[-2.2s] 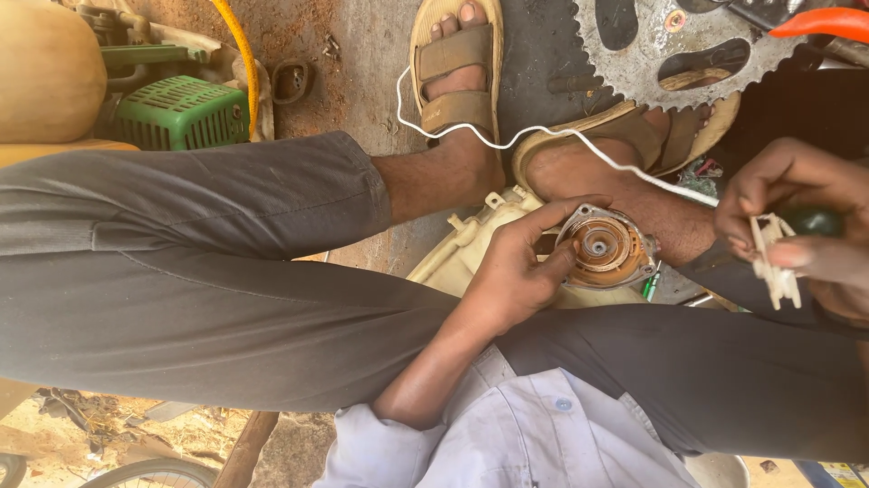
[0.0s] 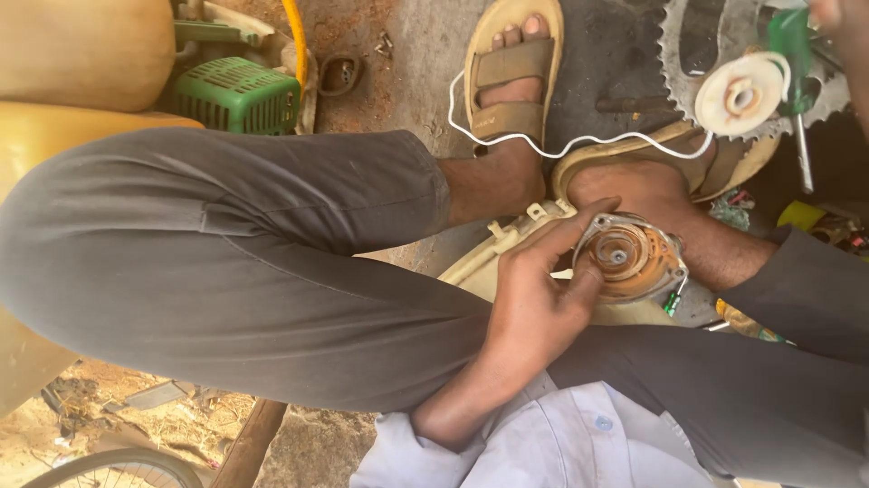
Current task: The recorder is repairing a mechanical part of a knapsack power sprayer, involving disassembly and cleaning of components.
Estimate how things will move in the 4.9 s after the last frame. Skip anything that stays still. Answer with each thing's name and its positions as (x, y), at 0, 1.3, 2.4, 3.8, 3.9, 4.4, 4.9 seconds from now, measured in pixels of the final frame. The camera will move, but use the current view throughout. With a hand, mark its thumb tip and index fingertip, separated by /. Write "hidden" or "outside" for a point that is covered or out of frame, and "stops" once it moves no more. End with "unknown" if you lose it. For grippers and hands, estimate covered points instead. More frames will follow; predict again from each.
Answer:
metal recoil starter housing: (627, 259) (667, 276) (713, 273) (632, 221) (612, 197) (598, 170) (612, 174)
white starter pulley with cord: (740, 95) (740, 95) (740, 95) (740, 95) (740, 95) (693, 115) (691, 126)
green-handled screwdriver: (796, 84) (741, 94) stops
left hand: (589, 263)/(612, 197) (626, 281)/(645, 221) (655, 290)/(748, 187) (624, 225)/(619, 184) (608, 207)/(598, 163) (593, 179)/(581, 143) (595, 179)/(592, 149)
right hand: (732, 185)/(741, 124) (666, 248)/(670, 224) (716, 246)/(717, 204) (791, 183)/(832, 134) (764, 161)/(817, 104) (678, 144)/(711, 84) (692, 138)/(718, 113)

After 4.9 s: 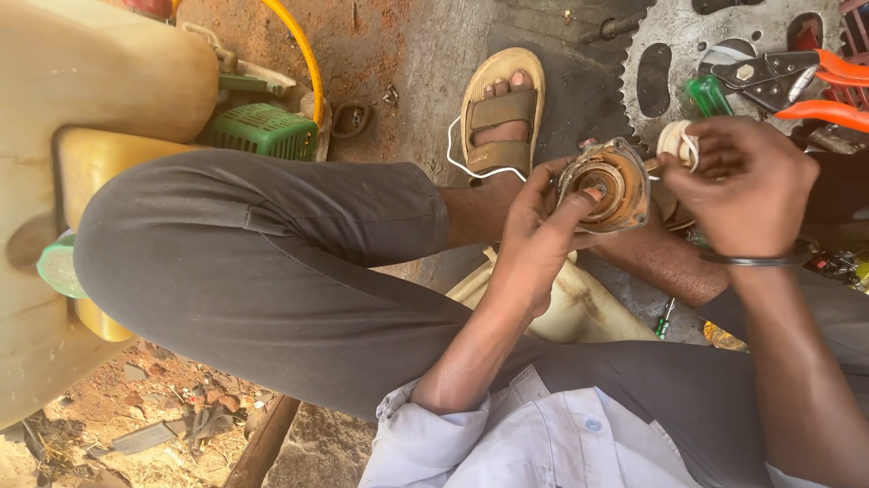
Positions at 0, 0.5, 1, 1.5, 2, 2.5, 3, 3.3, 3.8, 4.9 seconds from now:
metal recoil starter housing: (604, 187) (605, 188) (620, 204) (630, 214) (637, 213) (637, 208) (629, 208) (633, 204) (627, 202) (616, 237)
white starter pulley with cord: (678, 146) (717, 205) (654, 206) (647, 223) (659, 211) (653, 212) (640, 215) (642, 209) (636, 207) (662, 221)
left hand: (589, 191)/(587, 165) (576, 187)/(573, 153) (621, 223)/(618, 152) (613, 234)/(634, 162) (610, 234)/(633, 165) (611, 211)/(629, 168) (609, 234)/(613, 177) (613, 217)/(615, 170) (626, 241)/(614, 180) (627, 228)/(610, 198)
right hand: (679, 157)/(701, 135) (782, 187)/(745, 169) (681, 220)/(671, 177) (670, 238)/(694, 199) (655, 227)/(686, 196) (644, 238)/(676, 204) (640, 244)/(658, 208) (636, 238)/(655, 197) (637, 238)/(652, 204) (661, 267)/(681, 208)

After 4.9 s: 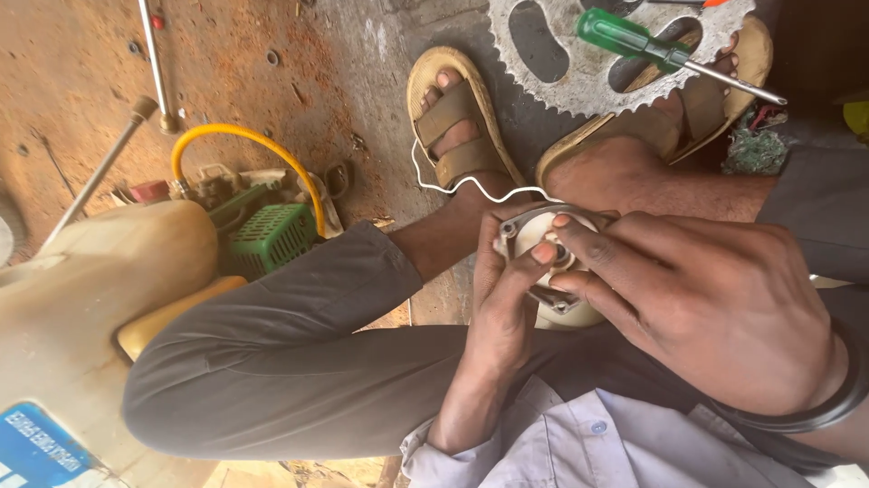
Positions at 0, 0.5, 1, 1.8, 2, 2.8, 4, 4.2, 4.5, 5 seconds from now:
metal recoil starter housing: (546, 253) (546, 259) (539, 236) (552, 256) (559, 260) (557, 255) (565, 267) (568, 272) (569, 284) (573, 282)
white starter pulley with cord: (549, 247) (542, 251) (545, 242) (549, 252) (565, 256) (554, 254) (568, 263) (567, 268) (568, 281) (586, 280)
left hand: (541, 249)/(535, 206) (529, 237)/(537, 216) (521, 241)/(524, 218) (533, 248)/(546, 229) (536, 260)/(547, 220) (518, 252)/(547, 224) (540, 252)/(557, 226) (544, 256)/(561, 233) (552, 261)/(562, 244) (550, 262)/(564, 235)
right hand: (568, 294)/(561, 227) (559, 302)/(558, 241) (557, 275)/(550, 231) (569, 268)/(553, 235) (586, 282)/(573, 246) (584, 284)/(551, 228) (603, 285)/(566, 238) (595, 258)/(563, 231) (589, 258)/(577, 205) (620, 266)/(602, 205)

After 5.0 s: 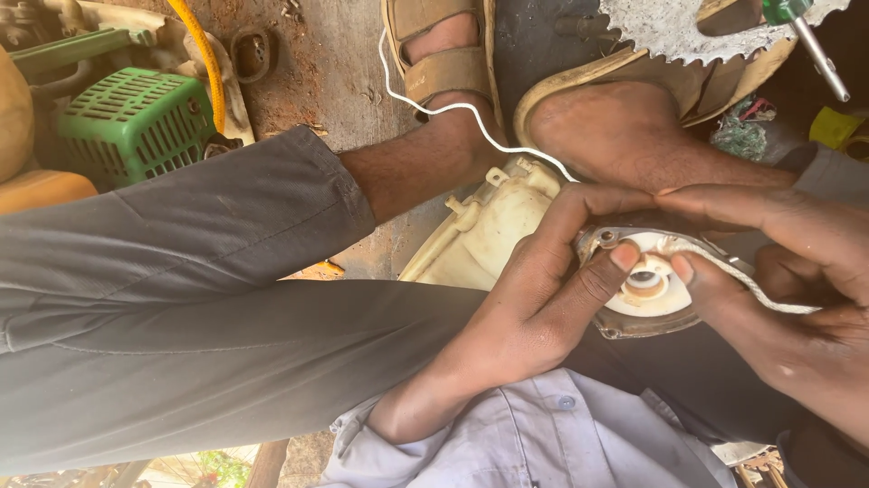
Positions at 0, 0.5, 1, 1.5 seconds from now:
metal recoil starter housing: (649, 281) (644, 273) (599, 270) (533, 178)
white starter pulley with cord: (649, 277) (643, 267) (600, 264) (532, 169)
left hand: (631, 251)/(639, 215) (624, 250)/(623, 210) (583, 251)/(586, 213) (502, 159)/(495, 122)
right hand: (684, 265)/(682, 185) (674, 264)/(665, 190) (625, 262)/(614, 209) (690, 219)/(712, 137)

